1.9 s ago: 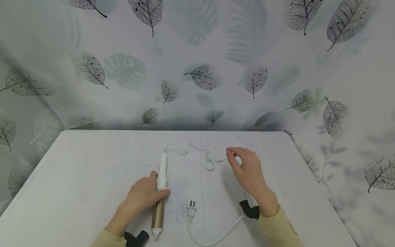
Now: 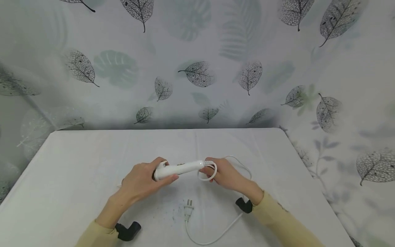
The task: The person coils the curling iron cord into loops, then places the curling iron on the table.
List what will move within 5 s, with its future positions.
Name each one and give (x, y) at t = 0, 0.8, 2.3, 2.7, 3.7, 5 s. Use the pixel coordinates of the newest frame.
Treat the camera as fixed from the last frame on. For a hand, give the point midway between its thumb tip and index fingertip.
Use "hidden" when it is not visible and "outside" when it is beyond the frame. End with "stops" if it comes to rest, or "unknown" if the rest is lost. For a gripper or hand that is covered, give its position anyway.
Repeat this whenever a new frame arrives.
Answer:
white and gold curling iron: (159, 173) (163, 184) (165, 159) (164, 157) stops
white power cord with plug: (226, 163) (226, 160) (233, 158) (232, 158) (235, 156) (234, 151)
left hand: (173, 172) (176, 186) (177, 159) (175, 159) stops
right hand: (204, 173) (200, 165) (194, 162) (191, 166) (202, 176) (206, 168)

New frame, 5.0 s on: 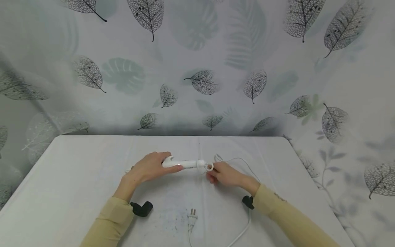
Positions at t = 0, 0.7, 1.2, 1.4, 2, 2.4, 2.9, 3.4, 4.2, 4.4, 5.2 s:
white and gold curling iron: (165, 165) (169, 171) (169, 172) (169, 172) (169, 172) (168, 171) (167, 168) (166, 167) (165, 165) stops
white power cord with plug: (239, 159) (238, 156) (235, 151) (234, 151) (241, 153) (246, 157) (250, 170) (251, 175) stops
left hand: (176, 167) (182, 172) (182, 173) (182, 174) (181, 175) (180, 174) (178, 170) (177, 169) (176, 167) stops
right hand: (210, 175) (209, 169) (203, 162) (204, 161) (205, 159) (204, 164) (203, 174) (200, 177) (203, 184) (202, 184) (202, 189)

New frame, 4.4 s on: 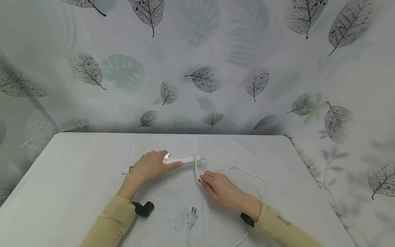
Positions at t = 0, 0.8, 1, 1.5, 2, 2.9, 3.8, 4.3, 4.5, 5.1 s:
white and gold curling iron: (164, 163) (164, 162) (164, 161) (164, 163) (166, 167) (168, 168) stops
white power cord with plug: (253, 174) (254, 173) (254, 172) (250, 175) (250, 171) (254, 164) (256, 163) (257, 167) (257, 169) (259, 173)
left hand: (175, 164) (176, 163) (176, 163) (176, 165) (178, 171) stops
right hand: (202, 183) (202, 188) (201, 186) (202, 178) (205, 174) (206, 167) (207, 160) (205, 162) (203, 163) (201, 167)

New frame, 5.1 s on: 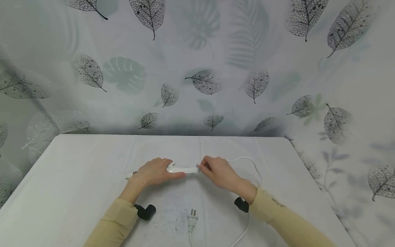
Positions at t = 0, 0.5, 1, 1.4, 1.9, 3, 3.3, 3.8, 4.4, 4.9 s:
white power cord with plug: (259, 174) (261, 177) (263, 180) (265, 181) (261, 188) (254, 190) (254, 189) (250, 183) (249, 222) (249, 221)
left hand: (179, 174) (177, 173) (177, 172) (175, 169) (175, 169) (176, 166) (177, 167) (179, 170) (182, 176) (182, 177)
right hand: (202, 169) (203, 174) (204, 174) (205, 174) (206, 181) (204, 188) (204, 186) (204, 178) (211, 174) (205, 167)

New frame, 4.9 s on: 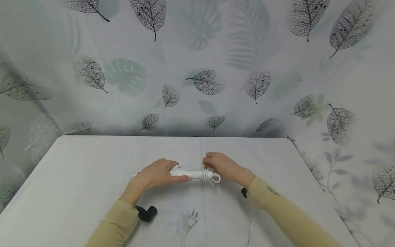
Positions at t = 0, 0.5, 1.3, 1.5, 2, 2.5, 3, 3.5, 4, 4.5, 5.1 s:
white and gold curling iron: (172, 173) (171, 173) (171, 174) (171, 174) (171, 173) (168, 170) (167, 168) stops
white power cord with plug: (251, 223) (251, 223) (250, 224) (250, 225) (247, 223) (247, 224) (247, 228) (247, 230) stops
left hand: (183, 178) (184, 177) (183, 178) (183, 178) (182, 177) (179, 174) (179, 170) stops
right hand: (206, 168) (207, 164) (205, 167) (205, 167) (205, 169) (205, 173) (207, 179) (207, 184) (206, 188) (205, 190) (201, 188)

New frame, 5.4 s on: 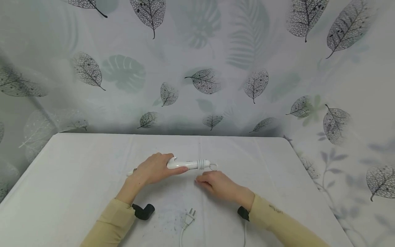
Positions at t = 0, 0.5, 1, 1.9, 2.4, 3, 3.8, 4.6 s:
white and gold curling iron: (169, 165) (168, 165) (170, 168) (171, 172) (171, 174) (170, 174) (168, 170) (165, 166)
white power cord with plug: (244, 229) (246, 223) (244, 217) (242, 213) (242, 213) (241, 218) (240, 228) (239, 228)
left hand: (179, 170) (180, 170) (181, 173) (182, 178) (181, 179) (182, 178) (178, 173) (175, 169)
right hand: (199, 184) (201, 178) (210, 171) (206, 163) (204, 162) (205, 168) (202, 177) (205, 178)

